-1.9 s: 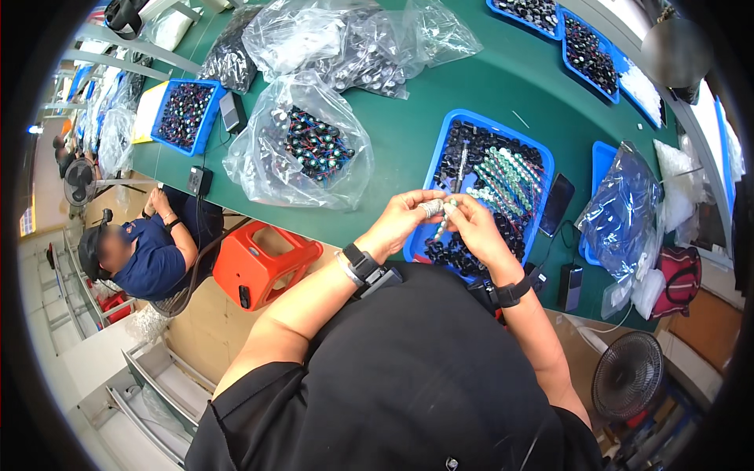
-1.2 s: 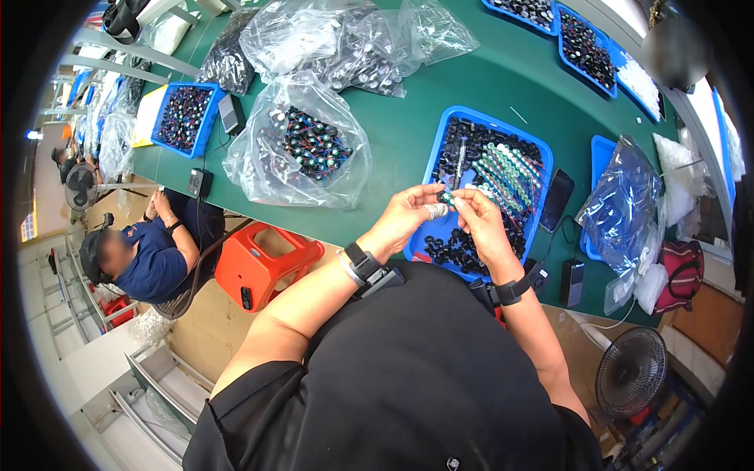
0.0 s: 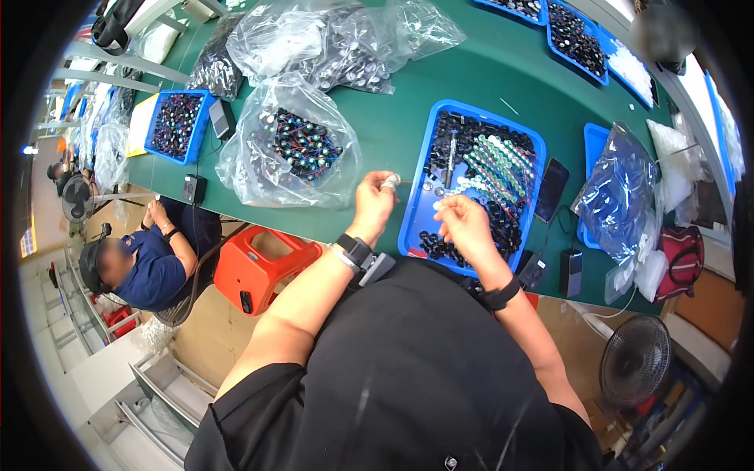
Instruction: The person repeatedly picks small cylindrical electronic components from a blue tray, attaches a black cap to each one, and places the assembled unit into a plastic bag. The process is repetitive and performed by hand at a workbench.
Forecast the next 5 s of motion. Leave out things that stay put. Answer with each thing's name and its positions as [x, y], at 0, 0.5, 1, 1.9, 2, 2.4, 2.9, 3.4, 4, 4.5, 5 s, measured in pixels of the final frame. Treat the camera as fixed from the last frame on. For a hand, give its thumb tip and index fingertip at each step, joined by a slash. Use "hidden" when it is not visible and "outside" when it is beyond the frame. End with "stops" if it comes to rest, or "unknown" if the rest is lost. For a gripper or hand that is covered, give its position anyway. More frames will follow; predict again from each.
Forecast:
strip of round green circuit boards: [439, 208] [468, 218] [469, 221] [470, 220] [470, 220] [474, 211] [461, 205] [457, 208] [459, 206] [469, 211] [473, 216]
small black round cap: [392, 180] [337, 150] hidden hidden hidden hidden hidden hidden hidden hidden hidden
small black round cap: hidden hidden hidden hidden hidden [453, 202] [455, 201] [452, 205] [370, 158] [315, 158] hidden
left hand: [396, 180]/[396, 177] [336, 153]/[334, 145] [426, 195]/[425, 188] [424, 203]/[427, 198] [424, 204]/[426, 199] [448, 205]/[451, 198] [449, 210]/[455, 193] [447, 207]/[451, 196] [374, 155]/[373, 150] [310, 155]/[309, 147] [395, 177]/[400, 158]
right hand: [442, 209]/[438, 207] [470, 218]/[467, 218] [472, 220]/[468, 219] [473, 218]/[469, 219] [472, 218]/[469, 218] [480, 207]/[473, 203] [466, 207]/[462, 201] [457, 207]/[456, 205] [461, 209]/[458, 203] [470, 215]/[466, 210] [475, 219]/[471, 213]

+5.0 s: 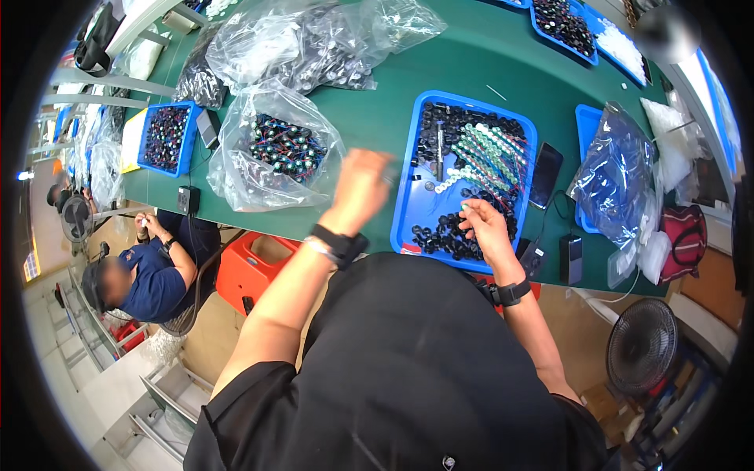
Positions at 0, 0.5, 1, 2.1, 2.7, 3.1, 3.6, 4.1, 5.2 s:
strip of round green circuit boards: [465, 207] [468, 212] [449, 199] [445, 198] [463, 203] [464, 215] [461, 215] [455, 190] [448, 192]
small black round cap: hidden hidden [442, 198] [379, 158] hidden hidden hidden hidden hidden
left hand: [382, 174]/[385, 153] [428, 194]/[432, 180] [437, 209]/[442, 188] [376, 157]/[375, 148] [300, 142]/[292, 115] [419, 183]/[422, 177] [418, 188]/[420, 182] [439, 200]/[441, 181] [442, 197]/[439, 179]
right hand: [467, 210]/[463, 204] [473, 214]/[467, 210] [455, 201]/[450, 195] [448, 202]/[443, 196] [466, 204]/[462, 201] [469, 210]/[464, 207] [465, 210]/[460, 208] [464, 194]/[457, 187] [447, 192]/[448, 190]

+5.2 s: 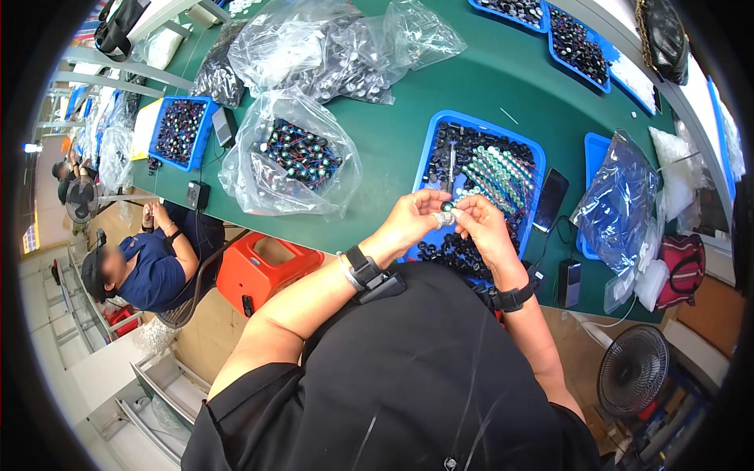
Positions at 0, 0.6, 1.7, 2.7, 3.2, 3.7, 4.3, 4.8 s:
dark pen-shaped tool: [451, 168] [451, 168] [455, 175] [398, 204] [397, 205] [462, 194] stops
strip of round green circuit boards: [456, 212] [437, 214] hidden hidden hidden hidden hidden hidden
small black round cap: [448, 207] [425, 194] [396, 203] [395, 201] [396, 200] [411, 211] [382, 195] hidden
left hand: [450, 216]/[448, 198] [421, 194]/[422, 183] [394, 208]/[394, 197] [390, 211]/[395, 195] [390, 207]/[391, 192] [412, 225]/[414, 203] [377, 203]/[372, 181] [420, 247]/[426, 236]
right hand: [455, 212]/[456, 210] [440, 216]/[438, 215] [451, 186]/[461, 184] [408, 214]/[408, 201] [408, 211]/[410, 200] [422, 207]/[417, 211] [437, 208]/[433, 214] [480, 231]/[474, 226]

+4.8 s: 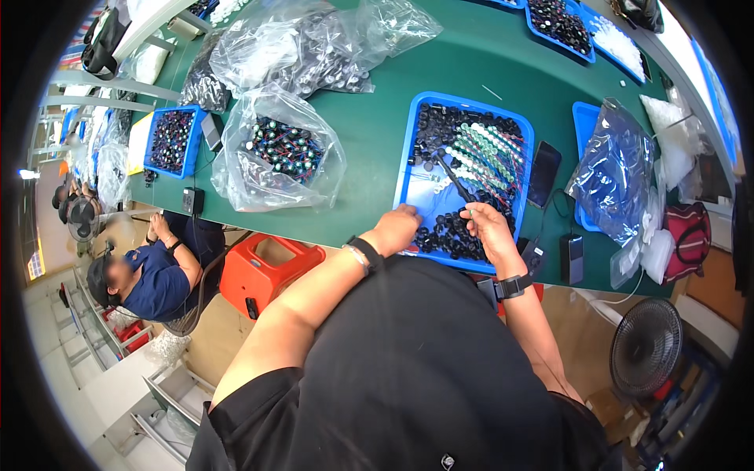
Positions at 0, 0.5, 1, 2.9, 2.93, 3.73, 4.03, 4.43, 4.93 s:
small black round cap: hidden [424, 201] [437, 197] [411, 197] [410, 198] [413, 194] [409, 200] [405, 194] [407, 208]
left hand: [413, 231]/[418, 220] [419, 204]/[424, 197] [435, 210]/[438, 190] [407, 194]/[414, 196] [407, 195]/[414, 196] [411, 192]/[413, 187] [403, 199]/[411, 192] [404, 199]/[408, 190] [399, 208]/[408, 203]
right hand: [473, 210]/[466, 206] [457, 208]/[450, 203] [446, 200]/[443, 195] [420, 202]/[415, 200] [421, 202]/[415, 200] [423, 198]/[423, 195] [420, 196]/[416, 197] [413, 194]/[412, 206] [413, 201]/[418, 217]

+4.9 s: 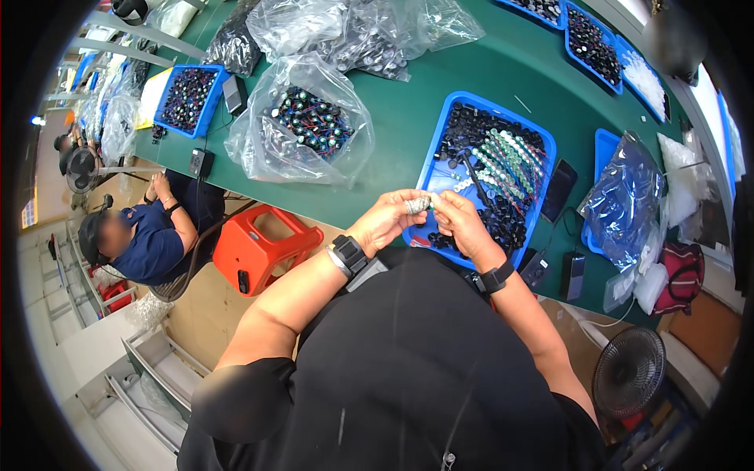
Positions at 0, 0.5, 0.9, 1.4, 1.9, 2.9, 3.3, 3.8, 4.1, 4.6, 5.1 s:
dark pen-shaped tool: [475, 179] [475, 179] [475, 179] [475, 179] [472, 172] [408, 187] [406, 185] [397, 185] [398, 184] [455, 178] [421, 185]
small black round cap: [430, 201] [427, 185] [429, 195] [429, 188] [407, 189] [402, 185] [401, 184] [399, 185] [399, 185] [406, 183] [397, 184]
left hand: [422, 200]/[431, 197] [419, 184]/[423, 178] [426, 194]/[431, 191] [423, 187]/[431, 185] [406, 189]/[410, 186] [399, 194]/[402, 177] [398, 193]/[401, 178] [399, 190]/[401, 178] [400, 188]/[402, 177] [406, 195]/[408, 176] [396, 193]/[400, 176]
right hand: [438, 195]/[440, 212] [442, 198]/[447, 208] [431, 197]/[433, 207] [457, 200]/[445, 208] [466, 176]/[477, 177] [419, 195]/[422, 185] [418, 193]/[418, 180] [416, 204]/[408, 181] [416, 201]/[413, 184] [460, 186]/[464, 177] [431, 193]/[429, 183]

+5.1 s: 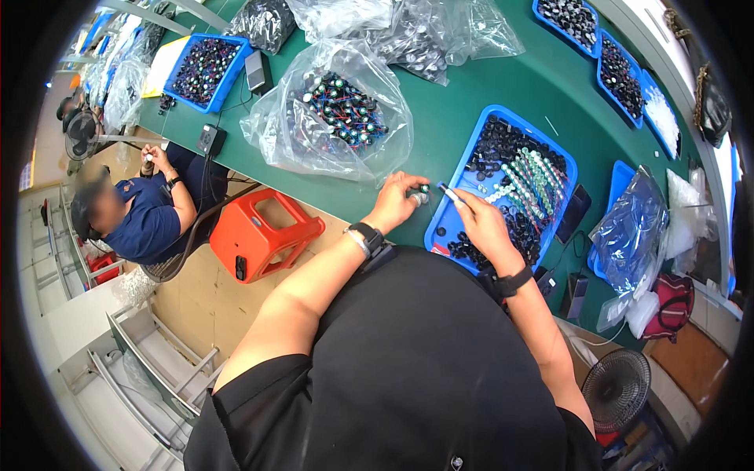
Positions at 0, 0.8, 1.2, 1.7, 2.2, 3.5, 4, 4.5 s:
dark pen-shaped tool: [452, 195] hidden hidden hidden hidden [478, 195] [478, 195] hidden
small black round cap: [423, 188] [453, 201] [455, 206] [454, 204] [454, 205] hidden hidden hidden
small black round cap: hidden hidden hidden hidden hidden hidden [459, 214] [484, 206]
left hand: [421, 198]/[427, 182] [454, 215]/[460, 195] [455, 217]/[460, 200] [453, 217]/[457, 198] [452, 215]/[456, 196] [433, 210]/[435, 195] [458, 218]/[463, 211] [477, 208]/[485, 194]
right hand: [460, 204]/[458, 193] [462, 199]/[457, 202] [460, 201]/[458, 207] [469, 197]/[461, 207] [471, 198]/[460, 206] [488, 217]/[482, 209] [494, 222]/[487, 212] [493, 210]/[489, 202]

